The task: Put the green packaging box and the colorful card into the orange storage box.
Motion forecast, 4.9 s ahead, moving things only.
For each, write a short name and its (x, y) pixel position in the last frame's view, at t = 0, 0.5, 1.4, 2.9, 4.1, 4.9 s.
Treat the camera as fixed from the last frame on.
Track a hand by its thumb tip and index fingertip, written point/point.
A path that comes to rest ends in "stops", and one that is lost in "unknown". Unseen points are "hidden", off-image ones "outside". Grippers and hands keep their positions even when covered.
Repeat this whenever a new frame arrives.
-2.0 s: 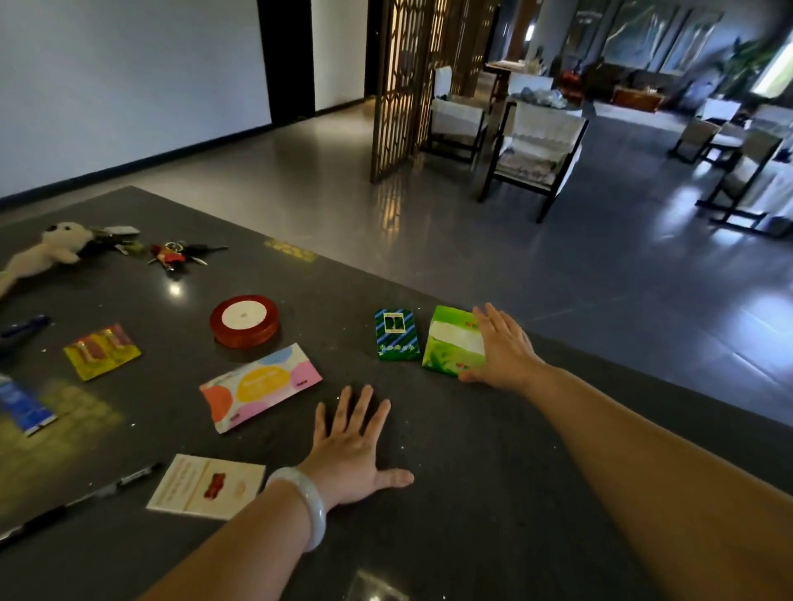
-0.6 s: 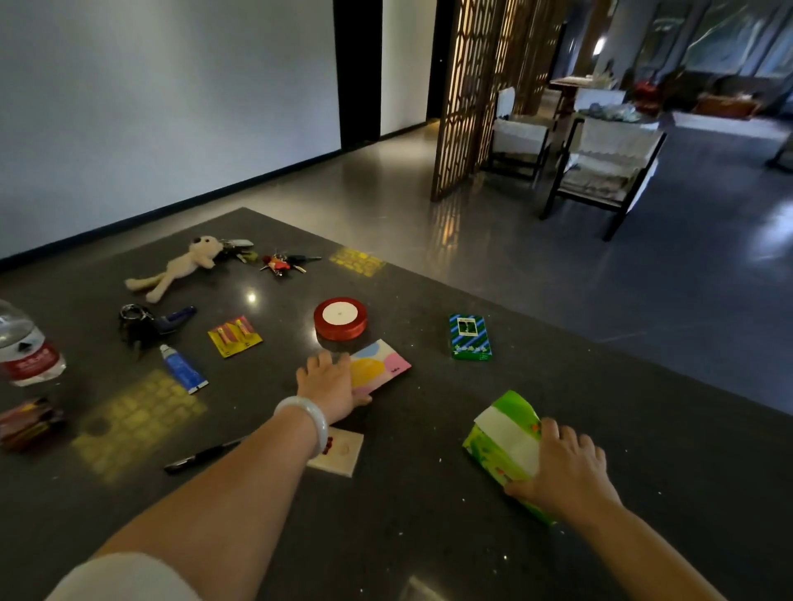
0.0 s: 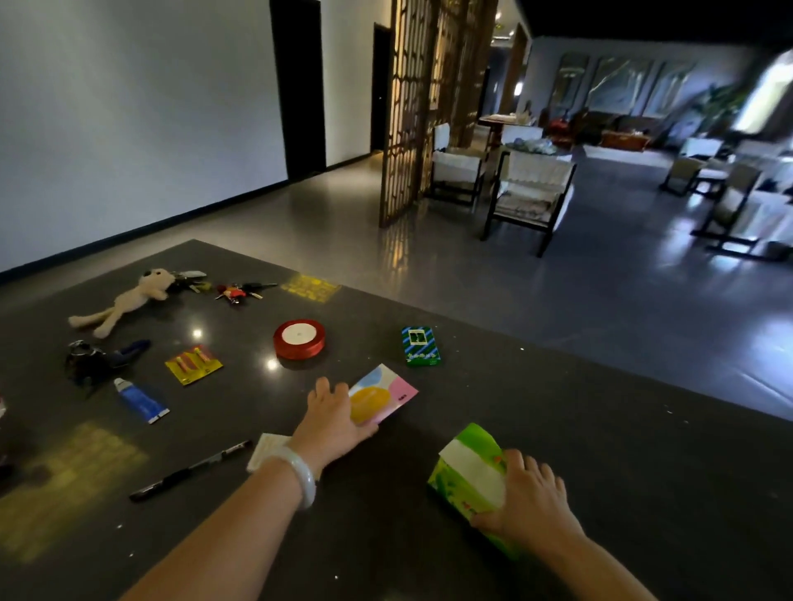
green tissue pack: (475, 477) (673, 552) outside outside outside outside
colorful flat packet with circles: (369, 401) (498, 450) outside outside outside outside
left hand: (379, 423)/(349, 387) (498, 487)/(467, 423) outside outside outside outside
right hand: (464, 515)/(501, 442) (639, 589)/(680, 476) outside outside outside outside

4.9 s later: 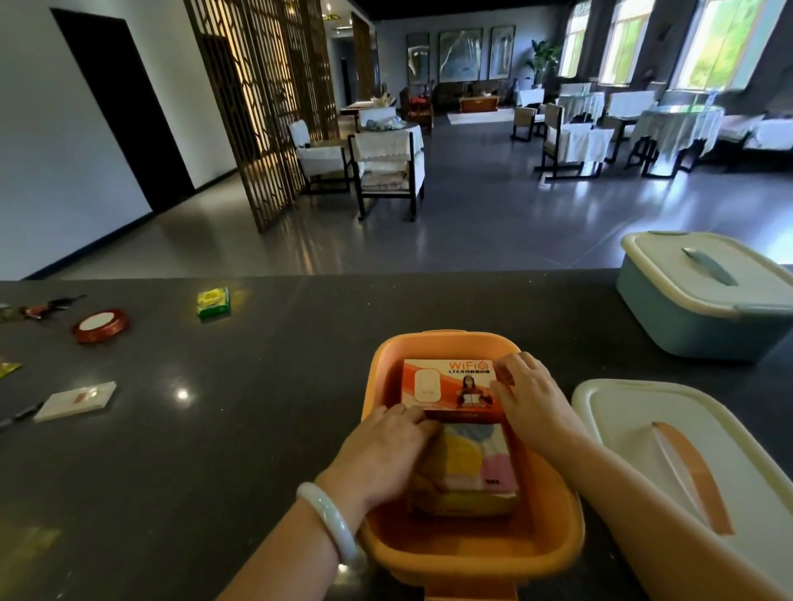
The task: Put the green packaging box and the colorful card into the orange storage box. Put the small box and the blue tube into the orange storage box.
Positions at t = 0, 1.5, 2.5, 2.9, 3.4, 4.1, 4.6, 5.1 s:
colorful flat packet with circles: (463, 457) (468, 458) (488, 459) (494, 458) (484, 458) (452, 450) stops
left hand: (432, 450)/(451, 419) (426, 472)/(444, 434) (450, 480)/(466, 432) (440, 453)/(466, 423) (443, 456)/(461, 435) (355, 391)/(356, 358) (178, 375)/(172, 344) (169, 368)/(153, 345)
right hand: (492, 376)/(491, 361) (491, 376)/(492, 358) (488, 379)/(489, 360) (495, 389)/(497, 364) (483, 392)/(485, 361) (394, 371)/(391, 346) (238, 359)/(241, 332) (185, 341)/(204, 315)

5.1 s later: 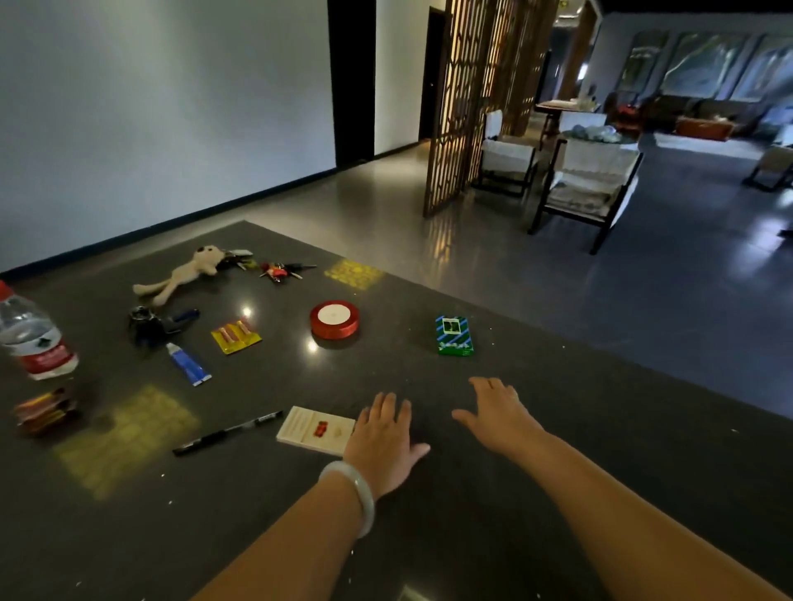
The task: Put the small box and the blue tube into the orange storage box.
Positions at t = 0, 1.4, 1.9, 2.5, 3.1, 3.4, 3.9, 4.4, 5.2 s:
blue-green striped small box: (454, 335) (470, 417) (458, 444) (487, 460) outside outside outside outside outside
cream box with red emblem: (317, 430) (317, 430) (298, 426) (332, 434) (693, 563) outside outside outside outside
left hand: (428, 442)/(408, 393) (431, 440)/(408, 397) (356, 450)/(355, 393) (326, 450)/(336, 410) outside/(674, 516) outside outside outside outside
right hand: (451, 410)/(472, 374) (449, 433)/(497, 396) (438, 470)/(481, 416) (462, 491)/(519, 432) outside outside outside outside outside

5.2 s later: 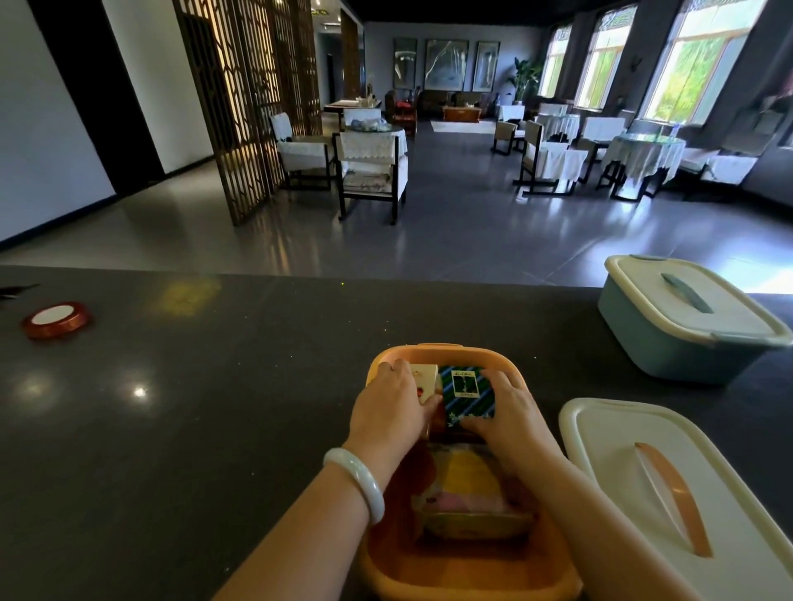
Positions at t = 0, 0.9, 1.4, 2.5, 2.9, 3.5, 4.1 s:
blue-green striped small box: (466, 394) (466, 398) (465, 398) (465, 397) (446, 404) stops
left hand: (439, 387)/(409, 363) (415, 425)/(421, 382) (424, 410)/(427, 386) (419, 409)/(422, 380) (346, 385)/(348, 351) (55, 483)/(54, 448) outside
right hand: (461, 413)/(480, 362) (461, 415)/(469, 370) (461, 421)/(462, 378) (460, 421)/(462, 377) (403, 379)/(386, 348) (189, 408)/(153, 394) outside

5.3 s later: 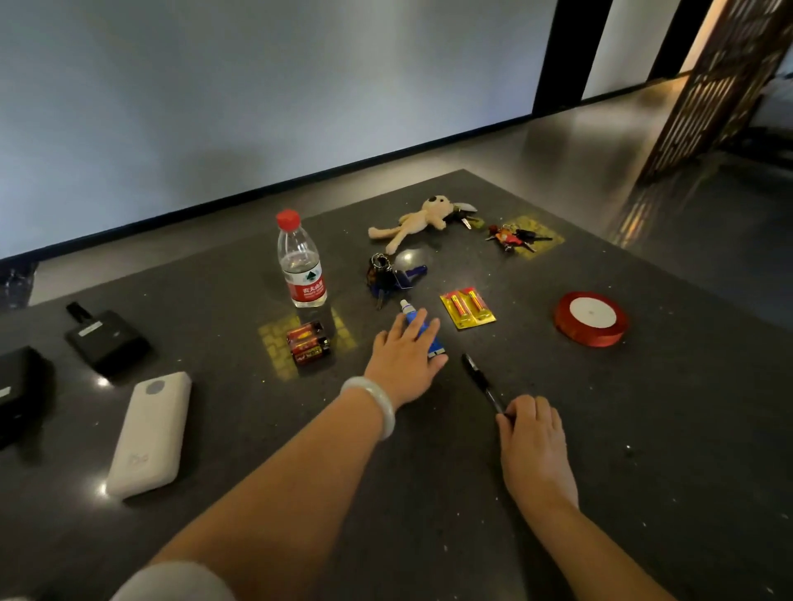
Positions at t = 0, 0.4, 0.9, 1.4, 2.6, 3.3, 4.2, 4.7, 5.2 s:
black pen: (484, 384) (485, 386) (485, 416) (624, 488) hidden hidden hidden hidden hidden
blue tube: (423, 330) (410, 370) (426, 386) (462, 434) hidden hidden hidden hidden hidden
left hand: (443, 356)/(434, 318) (433, 413)/(433, 382) (425, 410)/(404, 379) (446, 453)/(438, 420) unknown
right hand: (500, 413)/(503, 409) (500, 414)/(504, 411) (506, 446)/(513, 447) (655, 546)/(657, 549) unknown

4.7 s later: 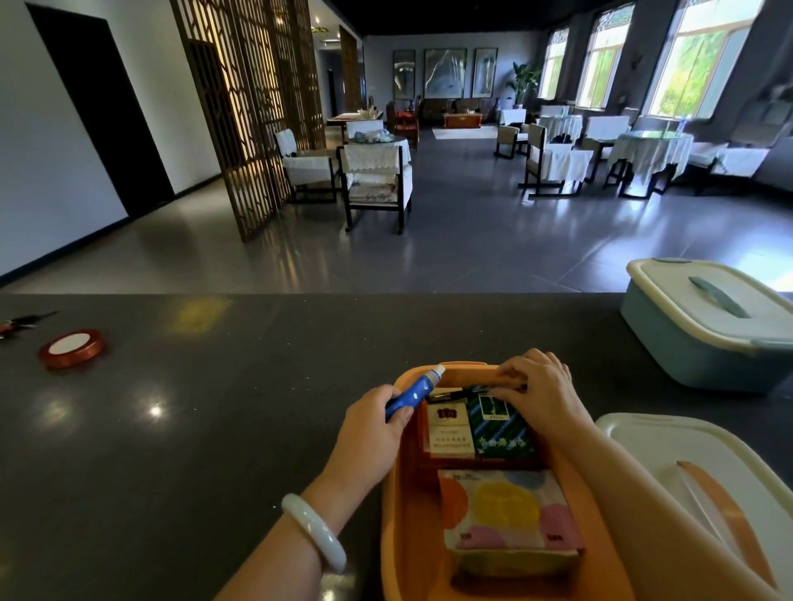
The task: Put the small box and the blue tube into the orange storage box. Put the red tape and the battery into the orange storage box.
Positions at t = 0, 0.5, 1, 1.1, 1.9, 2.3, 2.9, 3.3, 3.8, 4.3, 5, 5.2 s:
blue tube: (414, 393) (472, 401) (469, 405) (468, 403) (469, 402) (462, 402) (462, 402) hidden hidden hidden hidden hidden
red tape roll: (72, 348) (72, 348) (72, 348) (72, 348) (72, 348) (72, 348) (72, 348) (72, 348) (72, 348) (64, 348) (61, 427) (65, 431)
left hand: (412, 402)/(412, 390) (464, 404)/(471, 398) (448, 403)/(450, 388) (448, 403)/(449, 387) (447, 403)/(448, 385) (411, 380)/(413, 370) (88, 471)/(85, 444) outside outside (10, 458)/outside stops
right hand: (494, 388)/(495, 375) (503, 406)/(500, 389) (504, 402)/(500, 393) (504, 401)/(501, 392) (504, 401)/(500, 389) (468, 372)/(457, 359) (210, 413)/(191, 399) (41, 442)/(34, 415) (17, 429)/(32, 394) (34, 371)/(53, 332) (28, 457)/(54, 395) (24, 464)/(73, 394)

